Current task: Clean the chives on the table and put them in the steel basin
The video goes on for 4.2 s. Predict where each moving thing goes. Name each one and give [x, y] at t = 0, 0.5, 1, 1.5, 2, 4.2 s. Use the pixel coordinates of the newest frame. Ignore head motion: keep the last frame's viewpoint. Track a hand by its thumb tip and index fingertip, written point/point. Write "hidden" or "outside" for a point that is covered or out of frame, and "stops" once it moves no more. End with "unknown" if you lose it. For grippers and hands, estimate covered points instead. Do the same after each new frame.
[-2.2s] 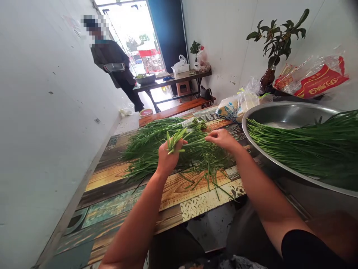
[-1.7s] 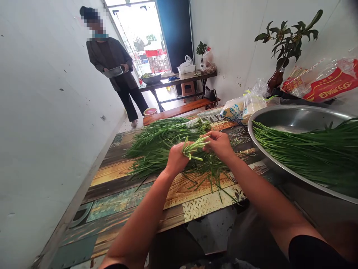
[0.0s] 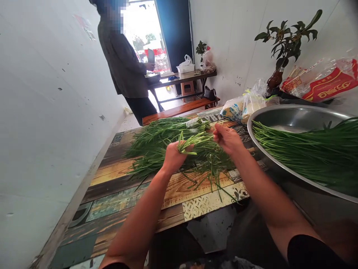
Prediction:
thick bunch of green chives: [183, 147] [185, 148] [184, 147] [184, 146] [184, 145] [179, 121]
right hand: [214, 124]/[214, 132] [197, 143]/[196, 143] [209, 130]/[211, 132] [204, 132]/[203, 140] [198, 143]/[196, 136] [195, 112]/[192, 110]

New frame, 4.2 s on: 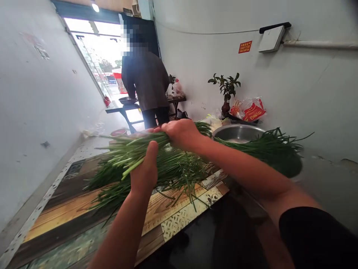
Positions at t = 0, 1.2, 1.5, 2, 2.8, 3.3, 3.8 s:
thick bunch of green chives: [154, 142] [256, 150] [256, 150] hidden hidden hidden hidden
right hand: [167, 134]/[164, 133] [228, 138]/[237, 141] [185, 150]/[189, 155] [175, 156]/[174, 157] [180, 147]/[180, 151] [174, 156]/[174, 156] [173, 157]/[173, 159]

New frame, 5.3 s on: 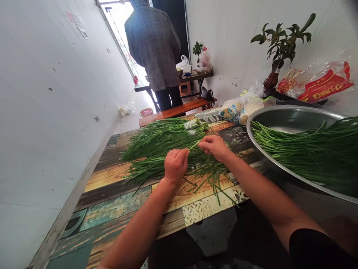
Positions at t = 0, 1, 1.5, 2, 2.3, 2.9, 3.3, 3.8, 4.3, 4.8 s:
small bunch of green chives: [185, 152] [186, 152] [189, 154] [187, 154] [185, 154] [182, 157] [184, 159] [186, 158] stops
right hand: [198, 144]/[201, 147] [201, 140]/[202, 139] [201, 139]/[213, 146] [195, 145]/[197, 150] [212, 132]/[212, 130] [210, 129]/[209, 130] [201, 141]/[201, 142] [194, 148]/[195, 150] [208, 136]/[214, 137] [195, 145]/[195, 149]

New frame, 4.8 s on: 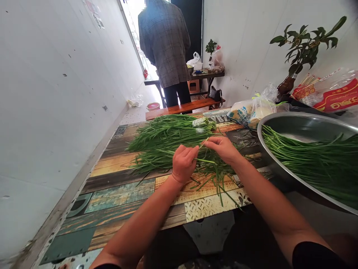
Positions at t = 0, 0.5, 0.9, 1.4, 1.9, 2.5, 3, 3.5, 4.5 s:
small bunch of green chives: [194, 155] [194, 155] [193, 155] [193, 156] [192, 155] [182, 155] [188, 160] stops
left hand: [197, 152]/[200, 148] [197, 153]/[200, 150] [196, 151]/[197, 156] [197, 152]/[197, 155] [195, 152]/[198, 154] [188, 147]/[189, 139] [194, 151]/[197, 142] [196, 151]/[198, 146] [196, 151]/[196, 151]
right hand: [203, 143]/[203, 147] [205, 143]/[203, 146] [206, 142]/[205, 148] [217, 131]/[217, 137] [213, 134]/[213, 141] [216, 132]/[216, 134] [212, 138]/[213, 141] [207, 146]/[206, 140] [219, 128]/[226, 139]

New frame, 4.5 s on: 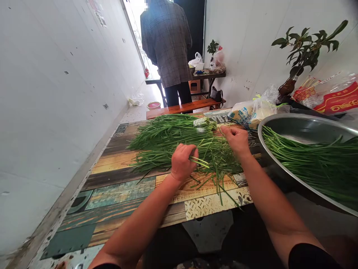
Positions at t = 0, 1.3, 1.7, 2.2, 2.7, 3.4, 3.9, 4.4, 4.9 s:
small bunch of green chives: [191, 158] [192, 159] [194, 160] [193, 160] [194, 161] [196, 160] [165, 154] [187, 151] [192, 152]
left hand: [196, 150]/[197, 150] [198, 151]/[199, 151] [199, 152]/[199, 152] [199, 151]/[199, 152] [200, 152]/[200, 154] [204, 154]/[202, 154] [174, 146]/[169, 143] [189, 144]/[191, 137] [196, 149]/[198, 146]
right hand: [220, 128]/[226, 139] [220, 127]/[220, 137] [215, 132]/[220, 142] [214, 133]/[218, 142] [220, 127]/[221, 134] [206, 145]/[207, 146] [219, 139]/[217, 139] [213, 138]/[212, 137] [210, 140]/[206, 131]

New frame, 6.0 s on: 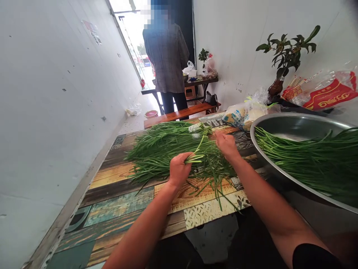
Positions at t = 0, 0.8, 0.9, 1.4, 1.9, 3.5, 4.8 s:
left hand: [193, 156]/[195, 155] [192, 158]/[195, 159] [192, 160]/[196, 160] [192, 160]/[196, 161] [185, 157]/[190, 155] [185, 153]/[185, 152] [189, 155]/[193, 153]
right hand: [213, 131]/[216, 145] [213, 129]/[209, 141] [203, 138]/[203, 145] [208, 134]/[214, 149] [217, 128]/[225, 139] [220, 127]/[219, 141] [197, 152]/[195, 149]

